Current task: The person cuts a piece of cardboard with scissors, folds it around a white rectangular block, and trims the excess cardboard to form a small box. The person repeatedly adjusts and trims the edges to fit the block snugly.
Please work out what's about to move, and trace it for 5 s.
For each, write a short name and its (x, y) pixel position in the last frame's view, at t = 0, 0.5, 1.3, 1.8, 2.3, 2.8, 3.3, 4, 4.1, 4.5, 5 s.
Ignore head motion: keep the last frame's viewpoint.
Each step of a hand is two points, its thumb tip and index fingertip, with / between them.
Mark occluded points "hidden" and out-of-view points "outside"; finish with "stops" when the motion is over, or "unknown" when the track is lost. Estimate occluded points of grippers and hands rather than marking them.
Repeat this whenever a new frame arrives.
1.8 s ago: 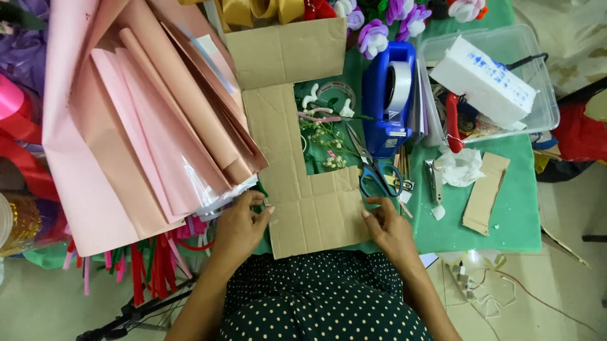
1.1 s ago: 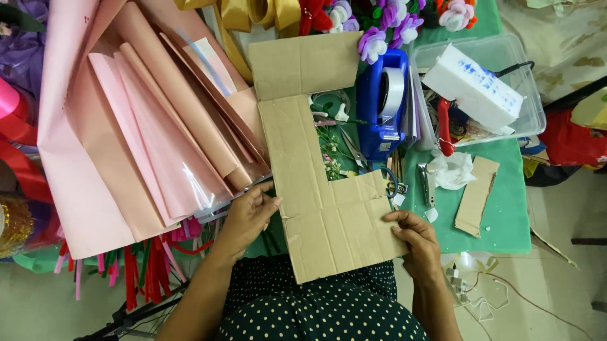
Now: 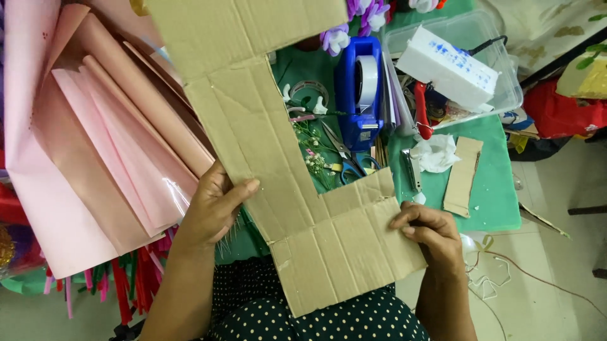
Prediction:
large notched cardboard sheet: (261, 147) (242, 127) (183, 169) (203, 168) (196, 171) (202, 173) (195, 174) (205, 182) stops
blue-handled scissors: (347, 156) (347, 156) (347, 156) (353, 161) (376, 172) (366, 217) (322, 216) (309, 193) stops
left hand: (252, 184)/(250, 156) (178, 77)/(198, 72) (139, 193)/(158, 197) (167, 202)/(192, 199) (164, 210)/(189, 198) (172, 208)/(164, 188) (164, 214)/(179, 218) (176, 217)/(170, 197) (176, 217)/(162, 196) (177, 218)/(185, 195) (181, 218)/(210, 212)
right hand: (405, 232)/(393, 227) (411, 200)/(395, 199) (378, 99)/(379, 102) (365, 188)/(372, 174) (395, 183)/(404, 193) (372, 250)/(355, 234) (331, 239)/(317, 236) (313, 213)/(301, 211) (315, 214)/(301, 210) (315, 213)/(307, 212) (313, 215)/(310, 217)

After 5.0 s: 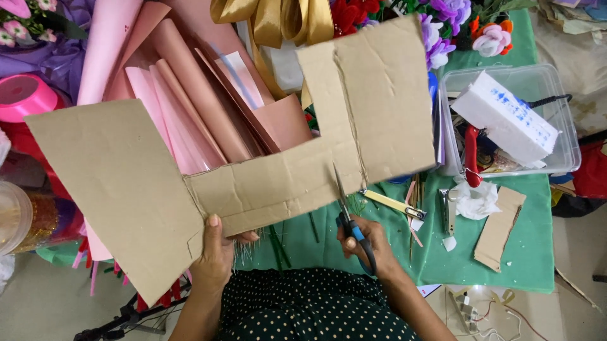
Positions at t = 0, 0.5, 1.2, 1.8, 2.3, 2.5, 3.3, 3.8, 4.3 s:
large notched cardboard sheet: (247, 189) (233, 208) (219, 218) (223, 214) (215, 191) (221, 187) (249, 189) (261, 184) (252, 179)
blue-handled scissors: (348, 220) (348, 223) (348, 226) (349, 225) (352, 225) (351, 222) (352, 209) (351, 205) (352, 199)
left hand: (215, 218)/(241, 216) (238, 261)/(227, 215) (285, 217)/(288, 204) (308, 204)/(320, 211) (312, 212)/(317, 212) (307, 207)/(326, 210) (313, 216)/(310, 198) (314, 216)/(306, 193) (301, 221)/(298, 205)
right hand: (347, 241)/(339, 240) (348, 244)/(343, 252) (350, 248)/(332, 242) (335, 245)/(331, 240) (332, 234)/(343, 243) (331, 236)/(351, 250) (334, 218)/(346, 247) (347, 213)/(350, 252) (353, 204)/(335, 234)

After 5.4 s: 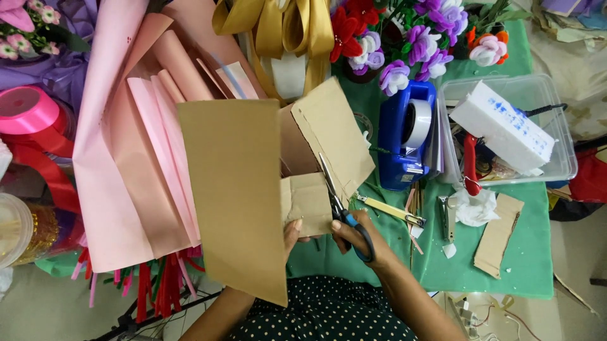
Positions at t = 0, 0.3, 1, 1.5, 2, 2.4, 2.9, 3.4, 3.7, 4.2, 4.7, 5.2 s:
large notched cardboard sheet: (242, 197) (237, 194) (223, 176) (219, 170) (230, 169) (235, 172) (232, 181) (258, 190) (243, 154) (203, 165) (195, 160) (145, 84)
small rectangular cardboard piece: (334, 137) (334, 133) (325, 141) (317, 148) (324, 146) (355, 143) (330, 146) stops
blue-handled scissors: (341, 208) (345, 207) (336, 214) (351, 206) (334, 206) (326, 193) (336, 190) (384, 193) (352, 223) (389, 226) (410, 227) (403, 228)
left hand: (304, 223)/(283, 199) (296, 230)/(277, 205) (277, 213)/(272, 188) (270, 208)/(286, 207) (282, 220)/(289, 220) (307, 222)/(302, 207) (304, 232)/(294, 205) (229, 221)/(215, 181) (215, 195)/(231, 184) (175, 206)/(188, 200) (165, 188)/(183, 180) (97, 95)/(88, 79)
right hand: (326, 221)/(338, 249) (327, 219)/(348, 247) (334, 226)/(323, 252) (352, 213)/(359, 244) (335, 209)/(334, 238) (319, 200)/(314, 224) (320, 194)/(316, 203) (351, 208)/(349, 213) (327, 243)/(326, 236) (366, 232)/(368, 221) (390, 233)/(400, 230) (387, 231)/(395, 226)

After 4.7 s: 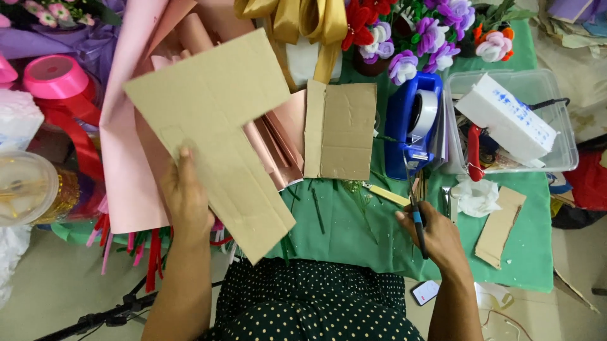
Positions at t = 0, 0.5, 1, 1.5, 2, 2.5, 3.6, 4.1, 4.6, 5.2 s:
large notched cardboard sheet: (213, 133) (174, 57) (200, 40) (207, 61) (226, 66) (225, 75) (238, 88) stops
small rectangular cardboard piece: (340, 131) (340, 131) (340, 131) (340, 131) (340, 131) (340, 131) (365, 28) (300, 186) (335, 227) (342, 227)
blue-handled scissors: (415, 210) (407, 211) (408, 213) (409, 213) (410, 213) (413, 221) (365, 167) (347, 129) (350, 134) (350, 134)
white foam block with blue print: (506, 118) (506, 118) (506, 118) (506, 118) (506, 118) (506, 118) (506, 118) (506, 118) (502, 107) (497, 103)
left hand: (187, 154)/(203, 149) (132, 61)/(122, 48) (161, 12)/(139, 6) (185, 64)/(122, 25) (313, 108)/(291, 92) (320, 96)/(303, 91) outside (237, 120)/(232, 118) (300, 174)/(298, 174) (318, 198)/(316, 181)
right hand: (395, 214)/(404, 214) (392, 213)/(400, 211) (392, 216)/(400, 214) (393, 218)/(404, 220) (392, 221)/(410, 227) (397, 228)/(413, 234) (354, 175)/(382, 184) (351, 149)/(358, 153) (505, 132)/(528, 95) (501, 156)/(527, 108)

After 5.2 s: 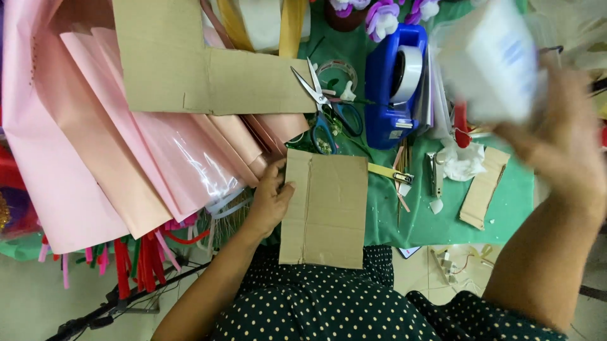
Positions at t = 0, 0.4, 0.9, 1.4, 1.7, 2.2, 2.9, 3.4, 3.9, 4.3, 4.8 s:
small rectangular cardboard piece: (324, 209) (327, 222) (322, 229) (326, 230) (327, 232) (333, 235) (327, 211) (324, 203) (339, 207) (327, 207) (345, 181)
white foam block with blue print: (488, 62) (339, 168) (334, 170) (325, 172) (325, 176) (337, 183) (329, 169) (321, 162) (358, 157) (353, 150) (515, 102)
left hand: (296, 181)/(293, 161) (292, 189)/(296, 160) (293, 193)/(291, 159) (295, 180)/(293, 163) (291, 184)/(288, 161) (302, 181)/(301, 162) (329, 184)/(311, 153) (320, 179)/(312, 143) (300, 159)/(312, 110) (316, 178)/(322, 155) (314, 189)/(323, 172)
right hand: (491, 125)/(523, 67) (361, 203)/(350, 143) (354, 203)/(342, 147) (344, 201)/(328, 149) (363, 193)/(364, 129) (376, 190)/(357, 170) (363, 170)/(344, 147) (349, 165)/(341, 139) (400, 169)/(374, 138) (396, 173)/(373, 144) (525, 160)/(504, 106)

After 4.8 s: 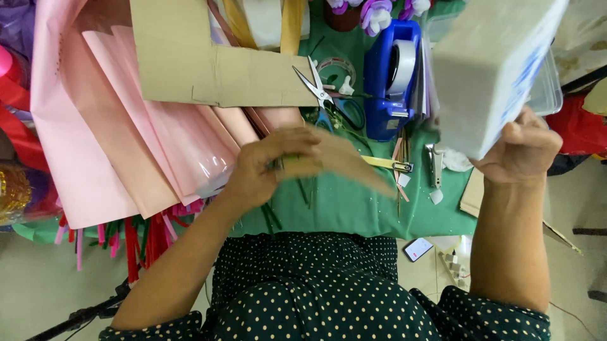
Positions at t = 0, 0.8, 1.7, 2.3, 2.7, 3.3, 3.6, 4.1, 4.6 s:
small rectangular cardboard piece: (337, 159) (323, 205) (328, 227) (322, 215) (327, 213) (330, 214) (329, 218) (328, 204) (329, 213)
white foam block with blue print: (493, 76) (323, 161) (353, 193) (337, 184) (332, 182) (320, 188) (345, 182) (332, 160) (308, 160)
left hand: (308, 167)/(315, 150) (296, 213)/(314, 217) (315, 233)/(299, 160) (316, 238)/(292, 158) (305, 214)/(288, 159) (296, 212)/(287, 172) (323, 228)/(309, 161) (304, 182)/(291, 139) (275, 168)/(280, 140)
right hand: (505, 130)/(482, 79) (349, 176)/(346, 153) (389, 195)/(374, 164) (377, 183)/(363, 146) (373, 189)/(372, 133) (365, 195)/(361, 158) (388, 177)/(371, 148) (387, 167)/(376, 130) (412, 139)/(370, 127)

